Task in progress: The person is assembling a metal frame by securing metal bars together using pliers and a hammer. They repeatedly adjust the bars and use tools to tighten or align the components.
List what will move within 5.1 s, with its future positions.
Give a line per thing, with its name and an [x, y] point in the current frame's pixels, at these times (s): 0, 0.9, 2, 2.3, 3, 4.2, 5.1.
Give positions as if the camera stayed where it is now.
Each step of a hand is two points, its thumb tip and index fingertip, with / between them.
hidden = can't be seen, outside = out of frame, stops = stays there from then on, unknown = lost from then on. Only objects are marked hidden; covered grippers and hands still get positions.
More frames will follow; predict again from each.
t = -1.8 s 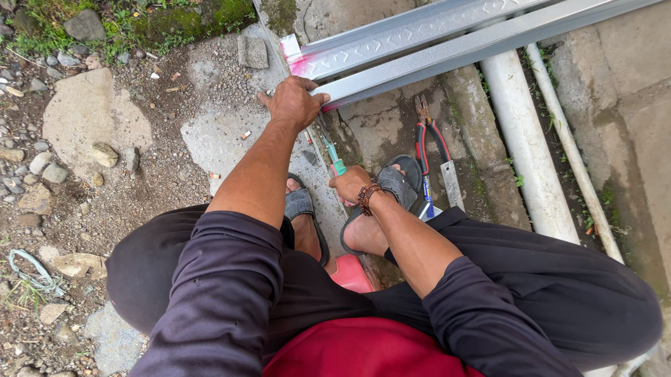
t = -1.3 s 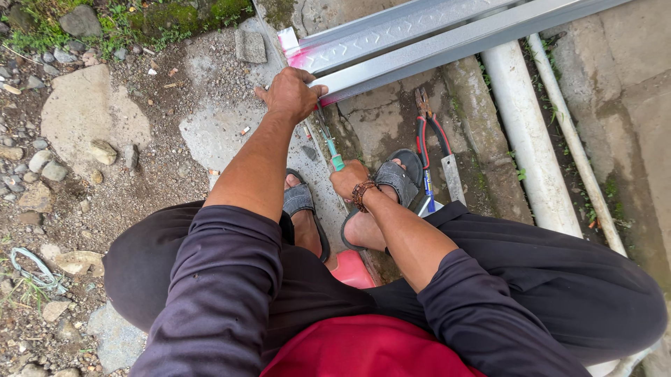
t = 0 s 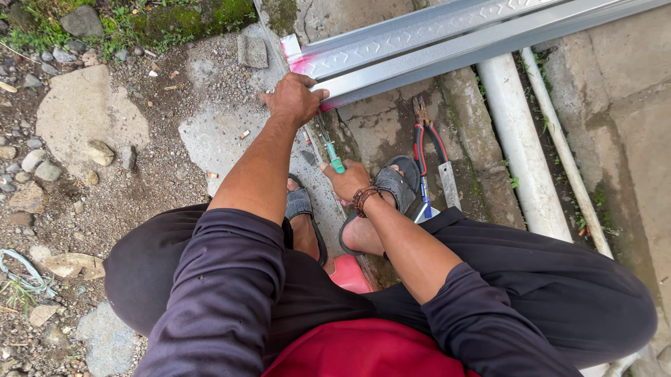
silver metal channel bar with pink end: [475, 47] [477, 48] [480, 38] [483, 55] [480, 69] [490, 53] [497, 50]
teal and pink tin snips: [335, 161] [335, 161] [342, 177] [409, 142] [492, 120] [486, 141] [486, 141]
red and black pliers: [426, 135] [426, 135] [426, 135] [426, 135] [426, 135] [423, 133] [411, 152]
left hand: [327, 95]/[314, 88] [328, 98]/[316, 89] [323, 75]/[308, 72] [323, 91]/[306, 98] [321, 108]/[309, 122] [315, 110]/[308, 98] [320, 107]/[312, 91]
right hand: [324, 166]/[334, 179] [318, 175]/[336, 190] [354, 196]/[344, 193] [431, 169]/[420, 172] [489, 156]/[475, 151] [413, 158]/[424, 165] [420, 169]/[413, 155]

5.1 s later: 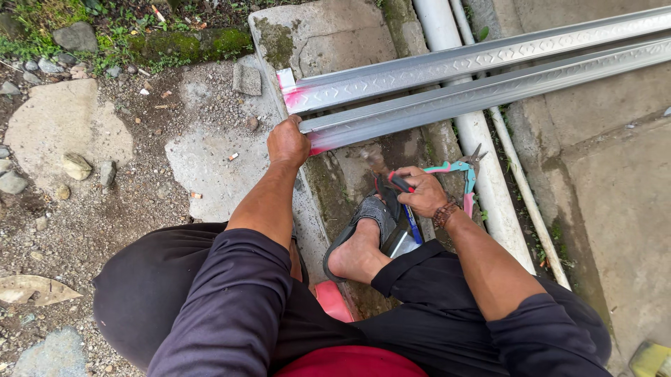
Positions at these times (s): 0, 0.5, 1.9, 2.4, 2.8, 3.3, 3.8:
silver metal channel bar with pink end: [469, 97] [477, 95] [460, 102] [457, 102] stops
red and black pliers: [397, 182] [361, 191] [317, 183] [317, 183] [315, 184] [315, 184] [321, 191]
left hand: [307, 135]/[300, 120] [301, 135]/[303, 119] [297, 140]/[301, 125] [294, 144]/[291, 125] [293, 138]/[292, 132] [304, 135]/[299, 131] [317, 133]/[288, 107]
right hand: [400, 199]/[393, 186] [364, 210]/[354, 198] [306, 193]/[309, 192] [308, 203]/[314, 207] [307, 209]/[310, 201] [305, 210]/[309, 202] [305, 205]/[312, 215]

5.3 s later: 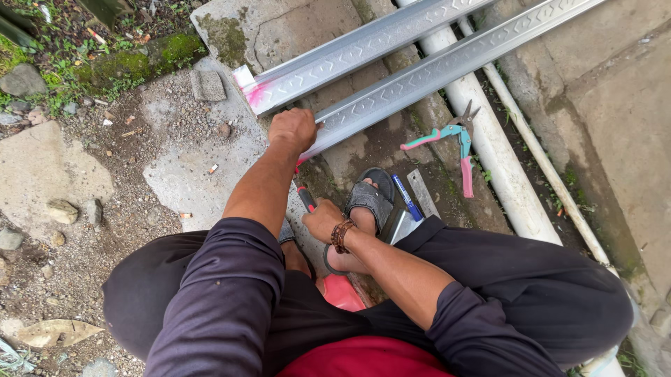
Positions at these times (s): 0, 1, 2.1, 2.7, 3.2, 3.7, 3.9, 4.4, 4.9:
left hand: [321, 125]/[305, 121] [310, 117]/[278, 106] [277, 119]/[275, 140] [271, 112]/[269, 140] [286, 132]/[274, 117] [293, 128]/[292, 123] [295, 128]/[290, 125] [299, 132]/[291, 135] [296, 130]/[286, 136]

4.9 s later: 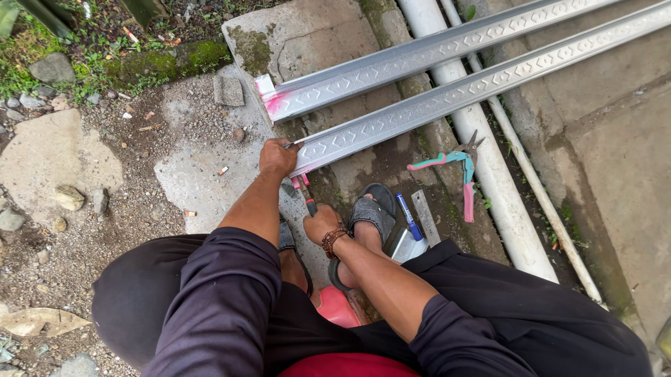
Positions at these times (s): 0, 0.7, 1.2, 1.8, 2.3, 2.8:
silver metal channel bar with pink end: [451, 97] [447, 102] [453, 95] [447, 99] [454, 92] [460, 67]
red and black pliers: [310, 205] [312, 213] [311, 205] [313, 211] [309, 205] [315, 186]
left hand: [306, 142]/[295, 147] [304, 147]/[293, 155] [296, 139]/[277, 136] [296, 145]/[281, 150] [296, 136]/[275, 135] [296, 101]/[275, 101]
right hand: [307, 214]/[314, 213] [307, 227]/[312, 219] [305, 221]/[309, 216] [310, 223]/[313, 215] [301, 221]/[307, 216] [311, 202]/[314, 198]

